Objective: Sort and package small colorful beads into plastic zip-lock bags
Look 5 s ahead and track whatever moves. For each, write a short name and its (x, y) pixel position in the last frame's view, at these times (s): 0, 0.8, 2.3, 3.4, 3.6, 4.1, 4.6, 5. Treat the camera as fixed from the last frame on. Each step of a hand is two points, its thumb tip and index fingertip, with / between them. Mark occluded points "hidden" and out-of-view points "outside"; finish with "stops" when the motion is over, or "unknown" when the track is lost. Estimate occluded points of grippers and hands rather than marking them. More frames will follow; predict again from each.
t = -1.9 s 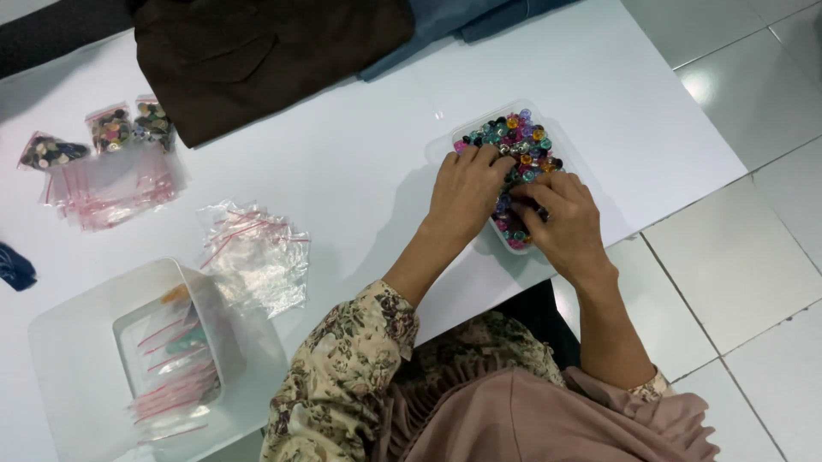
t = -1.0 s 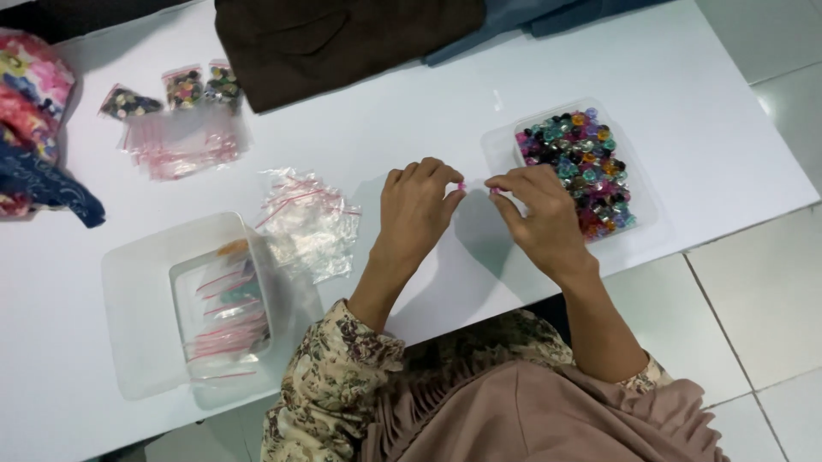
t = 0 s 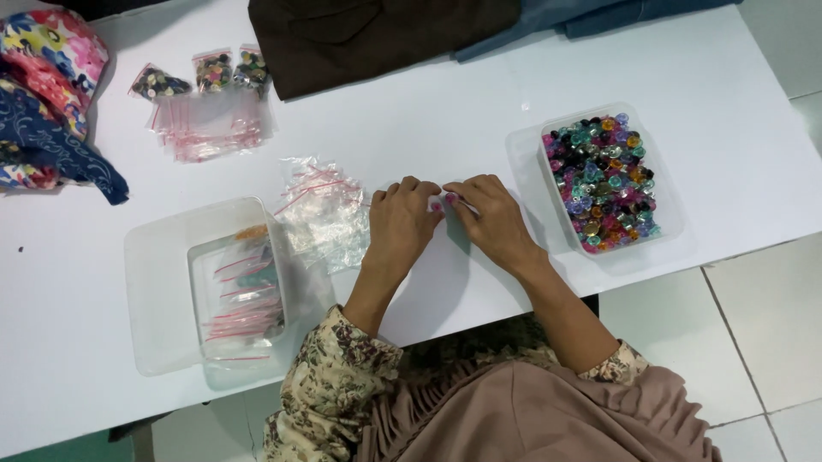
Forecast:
pink bead: hidden hidden hidden hidden hidden hidden (565, 199) (468, 232)
left hand: (435, 215)/(433, 193) (555, 155)/(560, 158) (439, 220)/(436, 214) (524, 211)/(523, 203) (558, 209)/(555, 195) (560, 192)/(562, 190) (562, 206)/(560, 193) (470, 234)/(466, 228)
right hand: (455, 201)/(446, 188) (574, 180)/(577, 174) (453, 217)/(456, 212) (567, 198)/(567, 191) (598, 192)/(593, 182) (587, 235)/(585, 226) (587, 218)/(585, 205) (516, 235)/(513, 230)

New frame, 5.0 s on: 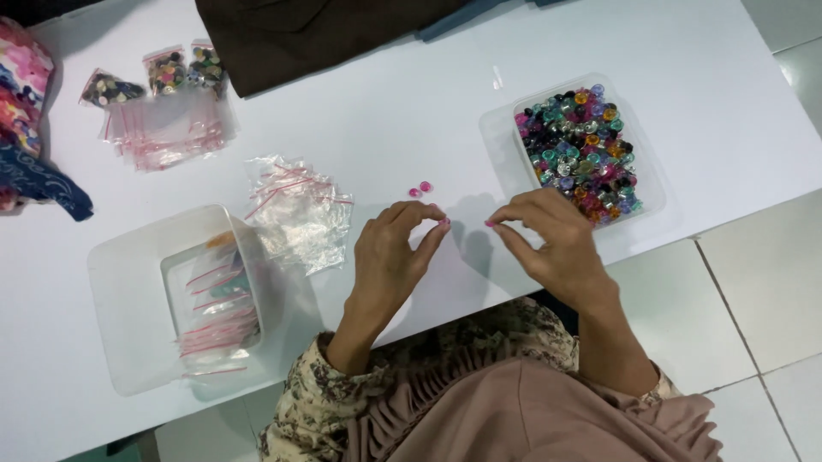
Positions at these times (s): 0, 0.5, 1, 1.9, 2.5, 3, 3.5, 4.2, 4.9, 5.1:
pink bead: (444, 222) (426, 238) stops
pink bead: (489, 223) (439, 230) stops
pink bead: hidden hidden hidden hidden hidden (554, 213) (425, 265) (436, 253) (432, 248) (431, 247)
pink bead: hidden hidden hidden hidden hidden (592, 188) (461, 250) (447, 249) (444, 245) (443, 244)
left hand: (445, 225)/(441, 218) (423, 241)/(418, 233) (423, 243)/(418, 236) (576, 208)/(581, 195) (578, 208)/(577, 193) (556, 218)/(547, 205) (425, 271)/(417, 263) (434, 261)/(424, 253) (509, 241)/(509, 221) (554, 209)/(561, 200)
right hand: (493, 222)/(489, 217) (442, 229)/(439, 226) (445, 233)/(440, 230) (622, 183)/(618, 174) (604, 183)/(603, 171) (598, 190)/(602, 179) (458, 253)/(457, 243) (447, 251)/(446, 240) (524, 249)/(521, 240) (601, 211)/(601, 203)

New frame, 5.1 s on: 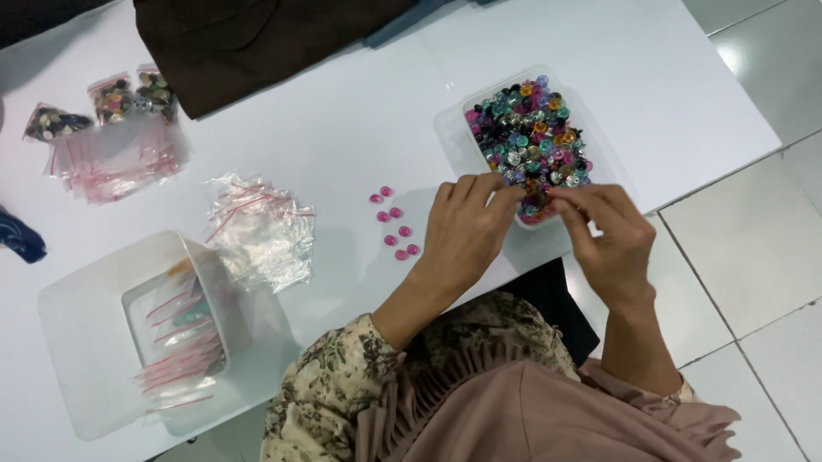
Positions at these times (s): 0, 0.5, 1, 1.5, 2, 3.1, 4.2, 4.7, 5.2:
pink bead: hidden hidden hidden (401, 164) (366, 189) hidden hidden (356, 184) (356, 184)
pink bead: hidden hidden hidden (463, 160) (380, 180) hidden hidden (370, 179) (370, 179)
small clear zip-lock bag: hidden hidden hidden hidden hidden (273, 252) (281, 199) (309, 132) (324, 158)
left hand: (512, 203)/(517, 193) (551, 140)/(549, 148) (554, 136)/(550, 142) (402, 172)/(391, 162) (365, 196)/(354, 190) (309, 269)/(303, 267) (269, 257)/(214, 239) (309, 143)/(305, 142) (326, 159)/(318, 160)
right hand: (557, 200)/(555, 192) (573, 161)/(576, 147) (571, 159)/(572, 150) (460, 163)/(465, 148) (382, 184)/(379, 175) (311, 216)/(305, 211) (296, 201)/(298, 196) (336, 145)/(335, 138) (328, 176)/(324, 155)

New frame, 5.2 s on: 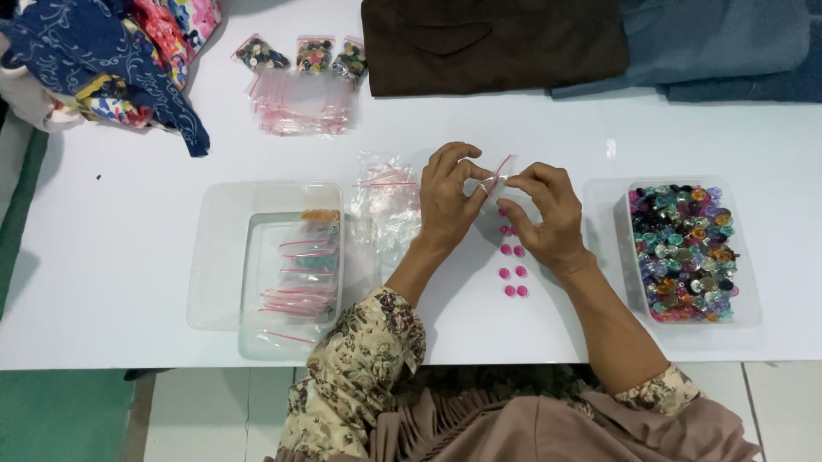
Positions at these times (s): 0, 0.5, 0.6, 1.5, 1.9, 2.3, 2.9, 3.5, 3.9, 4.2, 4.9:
pink bead: (506, 231) (506, 231) (506, 231) (506, 231) (506, 231) (506, 231) (506, 231) (506, 231) (506, 231) (510, 219) (520, 189)
pink bead: (516, 228) (516, 228) (516, 228) (516, 228) (516, 228) (516, 228) (516, 228) (516, 228) (516, 228) (522, 218) (536, 191)
pink bead: (503, 212) (503, 212) (503, 212) (503, 212) (503, 212) (505, 207) (520, 181) hidden hidden hidden hidden
pink bead: (515, 212) (515, 212) (515, 212) (515, 212) hidden hidden hidden (529, 188) hidden hidden hidden
left hand: (491, 179)/(487, 178) (494, 186)/(485, 187) (498, 188)/(489, 185) (507, 200)/(501, 160) (501, 182)/(488, 145) (505, 187)/(494, 150) (507, 196)/(502, 157) (510, 201)/(508, 163) (505, 196)/(502, 157) (496, 190)/(492, 151) (499, 193)/(496, 156)
right hand: (502, 197)/(509, 178) (491, 207)/(497, 202) (495, 204)/(500, 203) (519, 191)/(513, 186) (510, 210)/(507, 197) (510, 211)/(503, 198) (519, 183)/(519, 169) (517, 186)/(517, 174) (521, 183)/(521, 178) (503, 230)/(504, 213) (513, 197)/(516, 180)

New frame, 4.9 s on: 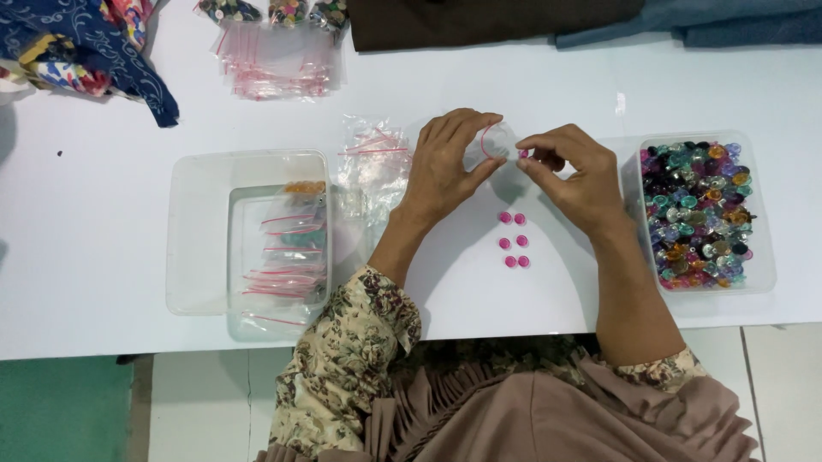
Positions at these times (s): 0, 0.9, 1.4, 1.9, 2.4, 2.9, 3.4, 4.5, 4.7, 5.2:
pink bead: (505, 217) (505, 217) (505, 217) (508, 219) (550, 189) (554, 186) hidden hidden hidden hidden
pink bead: (519, 219) (519, 219) (519, 219) (543, 209) (569, 197) (571, 195) (567, 192) hidden hidden hidden
pink bead: (505, 243) (505, 243) (505, 243) (505, 243) (505, 243) (505, 243) (505, 243) (505, 243) (507, 241) (552, 189)
small clear zip-lock bag: (493, 142) (501, 151) (504, 154) (510, 154) (523, 168) (529, 183) (532, 185) (507, 152) (511, 157) (525, 175)
left hand: (499, 159)/(497, 117) (509, 165)/(508, 124) (512, 170)/(512, 127) (516, 170)/(516, 127) (529, 184)/(532, 142) (539, 203)/(544, 157) (541, 206)/(543, 156) (523, 172)/(515, 122) (524, 177)/(520, 129) (533, 195)/(536, 149)
right hand: (516, 163)/(518, 143) (519, 156)/(520, 137) (529, 150)/(530, 137) (508, 227)/(509, 212) (547, 191)/(553, 177) (552, 186)/(557, 174) (554, 187)/(559, 171) (511, 247)/(500, 231) (509, 247)/(501, 235) (550, 194)/(553, 177)

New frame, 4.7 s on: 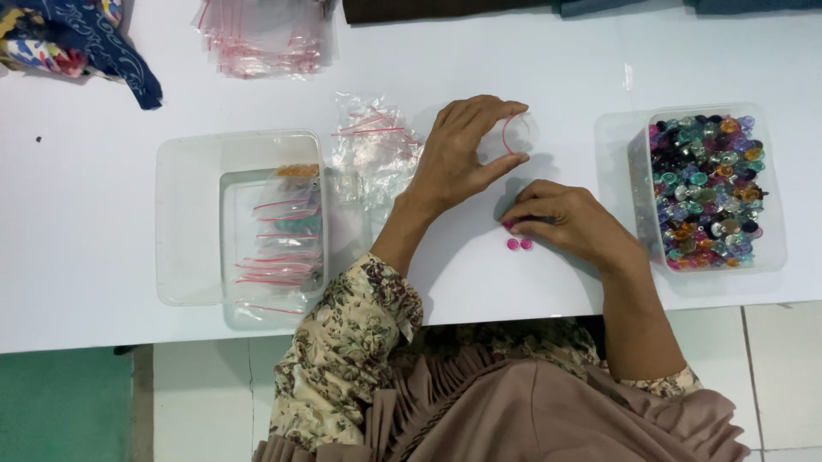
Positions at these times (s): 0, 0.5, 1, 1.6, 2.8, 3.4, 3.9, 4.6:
pink bead: (509, 223) (555, 168) (555, 165) (546, 175) hidden hidden hidden hidden
pink bead: (512, 244) (512, 244) (512, 244) (512, 244) (540, 184) (559, 164) hidden hidden
pink bead: (527, 244) (527, 244) (527, 244) (527, 244) (558, 186) (575, 168) (571, 169) hidden
small clear zip-lock bag: (512, 136) (526, 155) (528, 160) (533, 168) (521, 148) (531, 161) stops
left hand: (526, 156)/(522, 105) (535, 176)/(538, 127) (539, 182)/(543, 132) (543, 188)/(549, 140) (533, 168)/(533, 118) (545, 183)/(547, 133) (544, 186)/(547, 135) (555, 185)/(559, 133)
right hand: (511, 230)/(502, 218) (553, 174)/(557, 156) (551, 172)/(558, 153) (548, 175)/(554, 156) (534, 192)/(536, 174) (552, 168)/(559, 152) (553, 171)/(559, 152) (577, 158)/(579, 145)

